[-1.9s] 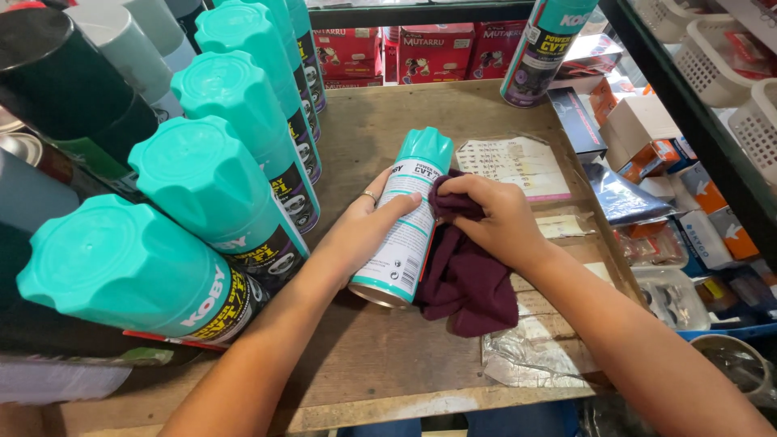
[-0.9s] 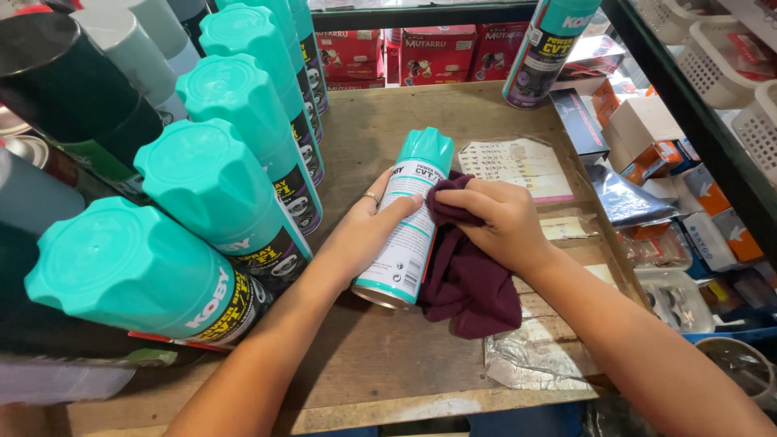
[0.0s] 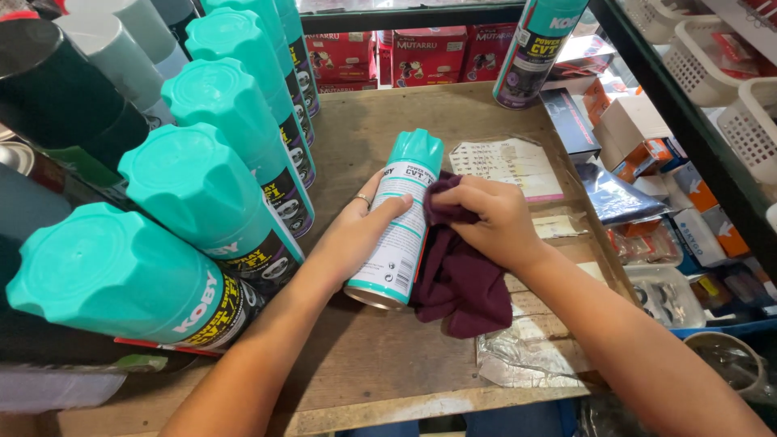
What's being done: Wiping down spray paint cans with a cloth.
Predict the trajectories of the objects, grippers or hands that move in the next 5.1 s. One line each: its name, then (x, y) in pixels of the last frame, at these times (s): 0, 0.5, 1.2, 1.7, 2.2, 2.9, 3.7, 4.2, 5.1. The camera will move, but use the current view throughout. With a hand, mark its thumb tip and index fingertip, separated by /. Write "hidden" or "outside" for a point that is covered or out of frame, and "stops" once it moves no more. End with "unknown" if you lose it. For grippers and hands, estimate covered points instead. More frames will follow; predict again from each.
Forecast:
left hand: (402, 202)/(393, 170) (402, 202)/(391, 173) (402, 203)/(391, 172) (401, 203)/(392, 171) (403, 205)/(393, 172) (393, 196)/(395, 171) (393, 193)/(394, 171) (388, 196)/(395, 173) (381, 195)/(390, 176)
right hand: (435, 216)/(429, 198) (428, 220)/(423, 186) (433, 219)/(428, 192) (436, 220)/(427, 190) (433, 219)/(422, 195) (437, 219)/(428, 188) (442, 217)/(426, 207) (439, 224)/(421, 208) (438, 240)/(425, 200)

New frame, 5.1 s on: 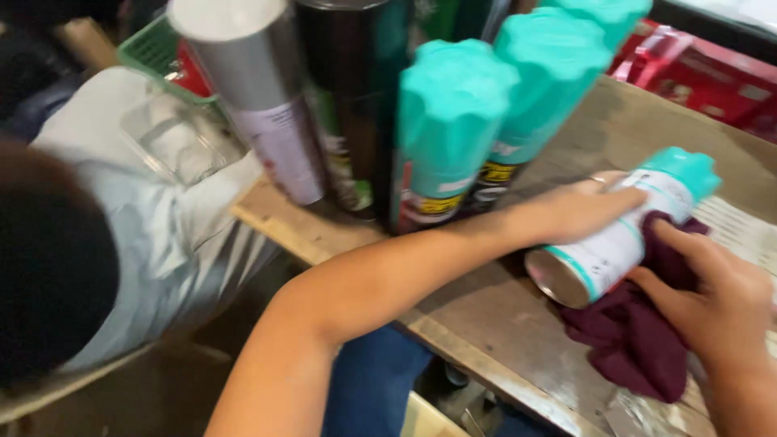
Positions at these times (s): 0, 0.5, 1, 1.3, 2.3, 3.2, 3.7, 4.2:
white spray can with teal cap: (623, 227) (577, 237) (612, 229) (615, 232) (615, 222) (623, 227) (621, 230) (614, 221)
maroon cloth: (634, 322) (634, 325) (633, 328) (633, 330) (664, 332) (660, 353) (665, 346) (651, 345)
left hand: (635, 197)/(630, 184) (588, 195)/(590, 178) (630, 210)/(636, 191) (621, 199)/(619, 182) (633, 186)/(630, 174) (642, 187)/(641, 178) (638, 191)/(638, 183) (629, 184)/(629, 184)

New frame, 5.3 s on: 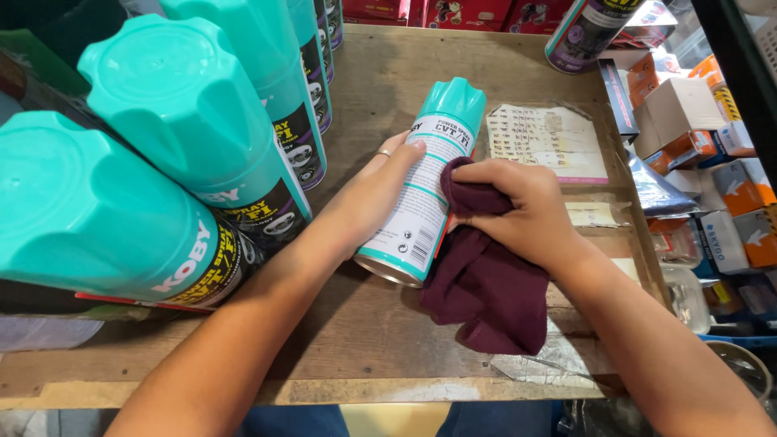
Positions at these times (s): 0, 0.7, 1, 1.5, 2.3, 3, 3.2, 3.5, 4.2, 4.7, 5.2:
maroon cloth: (489, 274) (490, 276) (490, 275) (485, 279) (491, 278) (486, 286) (490, 289) (490, 296) (489, 283) stops
left hand: (412, 146)/(421, 134) (414, 147)/(423, 134) (423, 146)/(425, 133) (413, 149)/(423, 134) (438, 139)/(430, 135) (438, 138)/(431, 135) (427, 131)/(422, 127) (423, 136)/(422, 134) (422, 141)/(417, 134) (424, 140)/(419, 131) (429, 140)/(423, 131)
right hand: (448, 221)/(454, 175) (451, 217)/(460, 186) (449, 220)/(460, 171) (445, 219)/(446, 182) (458, 201)/(457, 208) (477, 210)/(452, 221) (480, 210)/(457, 215) (471, 219)/(454, 216) (464, 216)/(453, 205) (455, 212)/(451, 191) (454, 206)/(450, 180)

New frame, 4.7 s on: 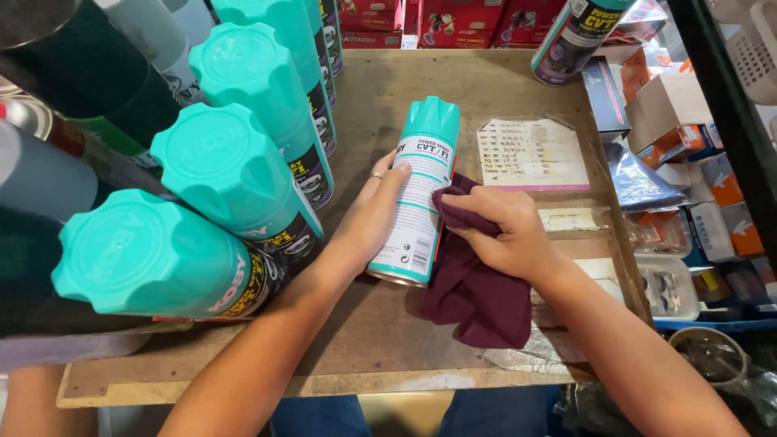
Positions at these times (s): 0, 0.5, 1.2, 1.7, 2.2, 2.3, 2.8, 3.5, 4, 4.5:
maroon cloth: (477, 282) (475, 278) (471, 274) (472, 279) (476, 276) (475, 277) (464, 309) (479, 285) (480, 280) (481, 275)
right hand: (446, 221)/(441, 203) (445, 216)/(440, 193) (461, 207)/(447, 172) (456, 213)/(432, 194) (457, 227)/(430, 213) (456, 231)/(428, 218) (429, 272)/(398, 273) (450, 217)/(439, 203) (454, 204)/(446, 195) (454, 204)/(445, 195)

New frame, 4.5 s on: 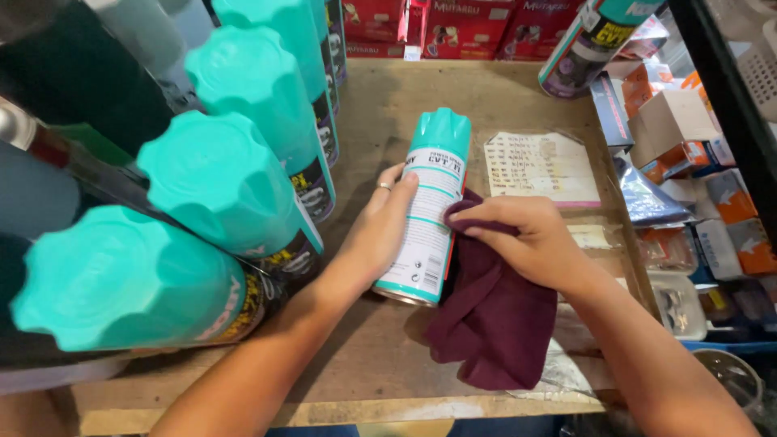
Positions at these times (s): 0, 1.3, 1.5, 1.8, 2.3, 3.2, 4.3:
maroon cloth: (493, 306) (492, 320) (487, 321) (486, 330) (486, 318) (496, 324) (498, 326)
left hand: (418, 173)/(418, 167) (422, 180)/(422, 171) (426, 181)/(427, 173) stops
right hand: (466, 231)/(456, 221) (461, 237)/(447, 230) (454, 245)/(441, 238) (449, 261)/(436, 254) (457, 246)/(443, 236) (459, 266)/(444, 250) (456, 254)/(440, 235)

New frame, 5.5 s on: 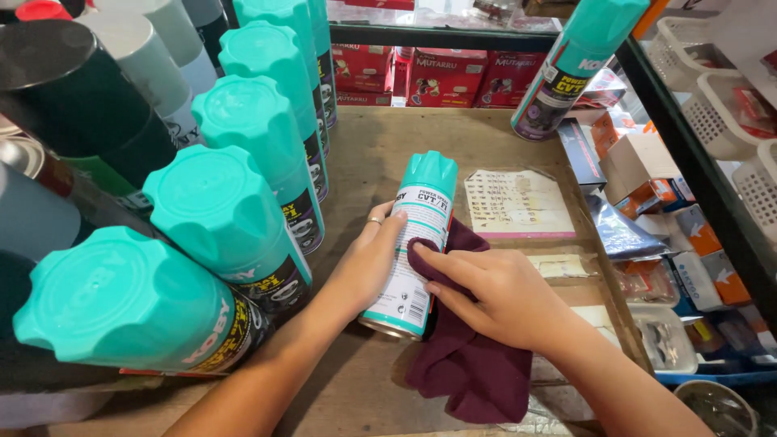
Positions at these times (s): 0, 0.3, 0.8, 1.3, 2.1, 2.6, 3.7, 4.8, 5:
left hand: (410, 210)/(408, 204) (407, 208)/(408, 204) (409, 210)/(408, 205) (411, 210)/(408, 205) (410, 210)/(408, 203) (406, 212)/(406, 205) (409, 209)/(407, 204) (391, 199)/(385, 202) (392, 202)/(387, 204)
right hand: (434, 284)/(416, 253) (434, 283)/(414, 252) (436, 283)/(416, 255) (437, 286)/(417, 255) (435, 286)/(413, 252) (433, 295)/(413, 254) (452, 253)/(436, 224) (442, 264)/(431, 233) (450, 252)/(428, 241)

